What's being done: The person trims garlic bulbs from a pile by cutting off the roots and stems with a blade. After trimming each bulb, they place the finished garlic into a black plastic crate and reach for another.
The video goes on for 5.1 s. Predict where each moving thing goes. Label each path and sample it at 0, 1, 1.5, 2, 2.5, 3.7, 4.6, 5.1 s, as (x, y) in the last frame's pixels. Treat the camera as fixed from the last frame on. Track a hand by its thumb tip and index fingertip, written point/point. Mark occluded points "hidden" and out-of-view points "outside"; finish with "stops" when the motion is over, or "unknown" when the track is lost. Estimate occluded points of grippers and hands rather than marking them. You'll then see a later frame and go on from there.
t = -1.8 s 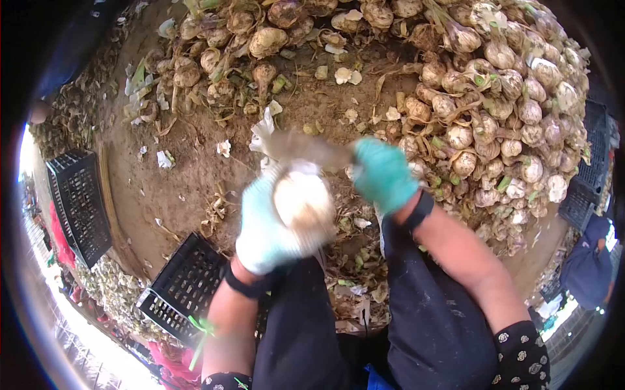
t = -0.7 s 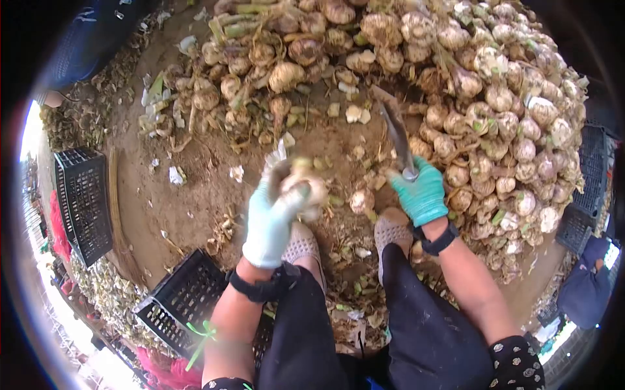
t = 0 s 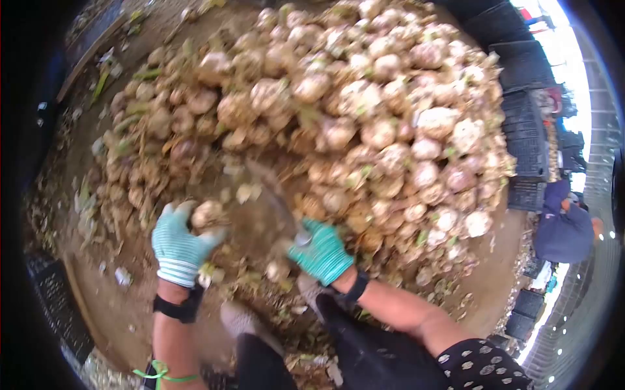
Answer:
steel cleaver: (275, 198) (235, 329) (266, 223) (239, 337) (259, 239) (245, 265) (230, 254) (267, 213)
garlic bulb: (207, 215) (233, 291) (235, 304) (233, 297) (234, 303) (232, 309) (221, 310) (195, 266)
left hand: (214, 233)/(193, 204) (208, 276)/(220, 271) (261, 329)/(220, 277) (213, 288)/(223, 275) (259, 328)/(225, 277) (257, 327)/(219, 286) (213, 315)/(204, 284) (178, 299)/(159, 249)
right hand: (282, 243)/(295, 228) (272, 305)/(260, 294) (269, 274)/(272, 268) (272, 307)/(261, 301) (256, 289)/(262, 280) (285, 269)/(274, 255) (253, 292)/(256, 273) (269, 257)/(276, 240)

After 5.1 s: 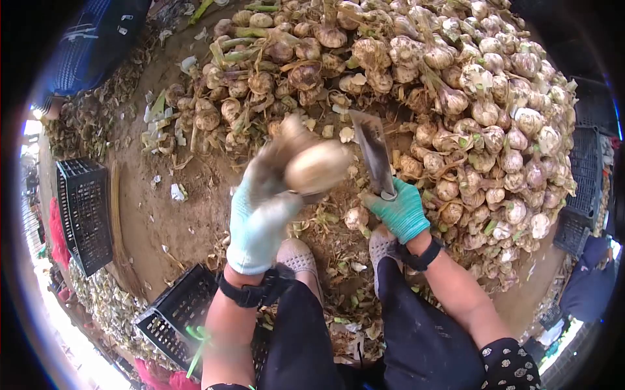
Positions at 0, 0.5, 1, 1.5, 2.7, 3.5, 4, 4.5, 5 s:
steel cleaver: (374, 154) (383, 150) (314, 228) (368, 187) (379, 143) (338, 184) (297, 249) (379, 189) (341, 170)
garlic bulb: (285, 133) (288, 133) (316, 206) (324, 248) hidden hidden hidden hidden hidden
garlic bulb: hidden hidden hidden hidden hidden (302, 199) (313, 217) (326, 251) (308, 240)
left hand: (293, 191)/(277, 141) (293, 151)/(276, 129) (314, 229)/(308, 200) (322, 240)/(323, 213) (250, 138)/(231, 114) (310, 217)/(288, 182) (321, 229)/(314, 195) (336, 246)/(331, 220) (303, 222)/(309, 212)
right hand: (366, 196)/(373, 183) (371, 193)/(378, 184) (361, 235)/(362, 218) (366, 198)/(369, 190) (365, 188)/(374, 178) (358, 220)/(366, 205) (351, 241)/(349, 229) (373, 196)/(376, 185) (333, 242)/(332, 212)

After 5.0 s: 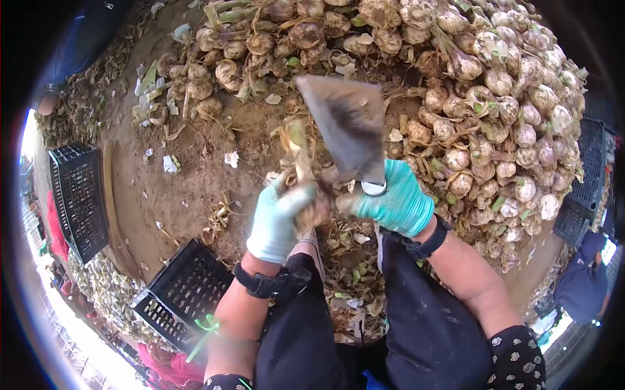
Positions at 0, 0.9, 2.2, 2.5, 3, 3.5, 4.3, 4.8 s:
steel cleaver: (349, 127) (392, 99) (384, 103) (362, 114) (382, 150) (387, 92) (376, 126) (308, 223)
garlic bulb: hidden (261, 69) (313, 178) (319, 186) (265, 170) hidden hidden hidden
garlic bulb: (229, 74) (229, 74) (229, 74) (229, 74) (229, 74) (232, 69) (309, 161) (322, 177)
left hand: (305, 186)/(311, 175) (263, 89)/(250, 81) (350, 208)/(315, 151) (292, 175)/(290, 154) (279, 165)/(271, 151) (239, 80)/(214, 55) (306, 179)/(308, 136) (300, 169)/(315, 151)
right hand: (340, 208)/(338, 174) (382, 144)/(392, 136) (357, 162)/(362, 158) (338, 201)/(338, 177) (373, 155)/(380, 144) (374, 137)/(380, 128) (378, 174)/(386, 162) (370, 213)/(366, 189)

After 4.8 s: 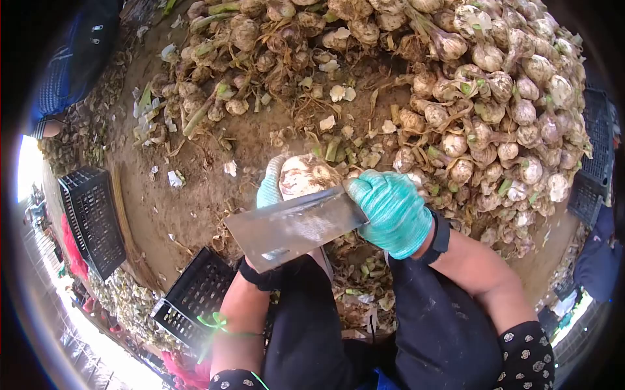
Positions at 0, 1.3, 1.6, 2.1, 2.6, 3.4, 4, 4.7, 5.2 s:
steel cleaver: (296, 226) (377, 97) (351, 115) (307, 172) (384, 85) (358, 94) (340, 118) (291, 233) (339, 120)
garlic bulb: (308, 179) (304, 204) (308, 193) (290, 197) hidden hidden hidden hidden hidden
garlic bulb: hidden hidden hidden hidden hidden (272, 156) (281, 128) (307, 181) (299, 236)
garlic bulb: hidden hidden hidden hidden hidden (264, 120) hidden hidden (271, 175)
left hand: (283, 175)/(298, 155) (309, 223)/(302, 164) (323, 230)/(266, 156) (296, 196)/(289, 183) (211, 70)/(194, 57) (280, 161)/(254, 132) (285, 146)/(271, 113) (287, 183)/(295, 160) (274, 209)/(299, 184)
right hand: (359, 211)/(350, 188) (362, 157)/(367, 151) (329, 190)/(333, 178) (344, 179)/(339, 149) (371, 133)/(376, 128) (350, 148)/(361, 140) (363, 170)/(372, 156) (354, 210)/(344, 185) (371, 152)/(373, 145)

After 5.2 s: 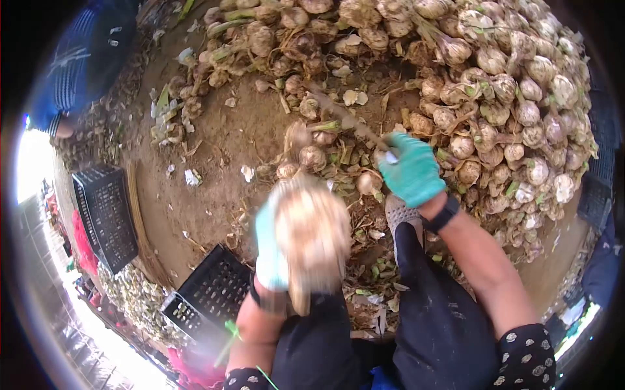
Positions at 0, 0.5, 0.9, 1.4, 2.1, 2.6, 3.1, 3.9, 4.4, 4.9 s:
steel cleaver: (352, 122) (295, 238) (364, 121) (360, 131) (405, 106) (387, 122) (311, 221) (291, 246) (372, 120) (318, 152)
garlic bulb: (312, 226) (310, 189) (335, 236) (320, 209) hidden hidden hidden hidden hidden hidden
garlic bulb: (288, 172) (288, 172) (288, 172) (288, 172) (289, 176) (290, 179) (305, 194) (304, 202) (306, 210) (316, 226)
left hand: (290, 200)/(313, 178) (282, 180)/(302, 167) (301, 187)/(335, 190) (274, 190)/(307, 177) (281, 162)/(275, 119) (289, 190)/(260, 165) (273, 179)/(297, 180) (279, 188)/(304, 182) (337, 228)/(307, 177) (313, 203)/(315, 187)
right hand: (381, 153)/(383, 146) (357, 219)/(346, 196) (377, 153)/(381, 144) (342, 214)/(339, 187) (393, 157)/(397, 146) (380, 179)/(384, 161) (352, 219)/(329, 204) (346, 224)/(334, 204) (360, 176)/(367, 168) (333, 215)/(333, 189)

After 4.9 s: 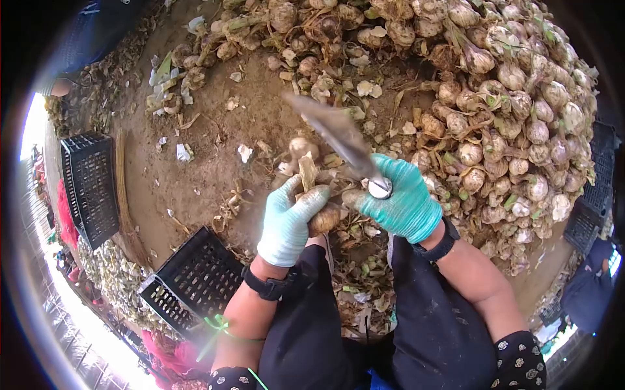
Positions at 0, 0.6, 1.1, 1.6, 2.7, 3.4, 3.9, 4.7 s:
steel cleaver: (337, 136) (430, 105) (375, 139) (304, 220) (398, 150) (316, 200) (435, 112) (455, 134)
garlic bulb: (303, 150) (305, 152) (307, 154) (320, 176) (331, 229) (320, 182) hidden hidden
small garlic bulb with stem: (334, 123) (334, 123) (334, 123) (334, 123) (334, 123) (334, 123) (334, 123) (281, 166)
left hand: (324, 191)/(326, 174) (317, 152)/(280, 93) (312, 175)/(288, 141) (301, 154)/(325, 158) (355, 246)/(341, 199) (325, 197)/(328, 185) (307, 83)/(293, 78) (268, 182)/(266, 142)
right hand: (346, 205)/(347, 178) (407, 158)/(412, 153) (375, 183)/(384, 167) (366, 210)/(362, 194) (392, 161)/(395, 153) (372, 195)/(371, 172) (417, 158)/(425, 150) (436, 177)/(440, 170)

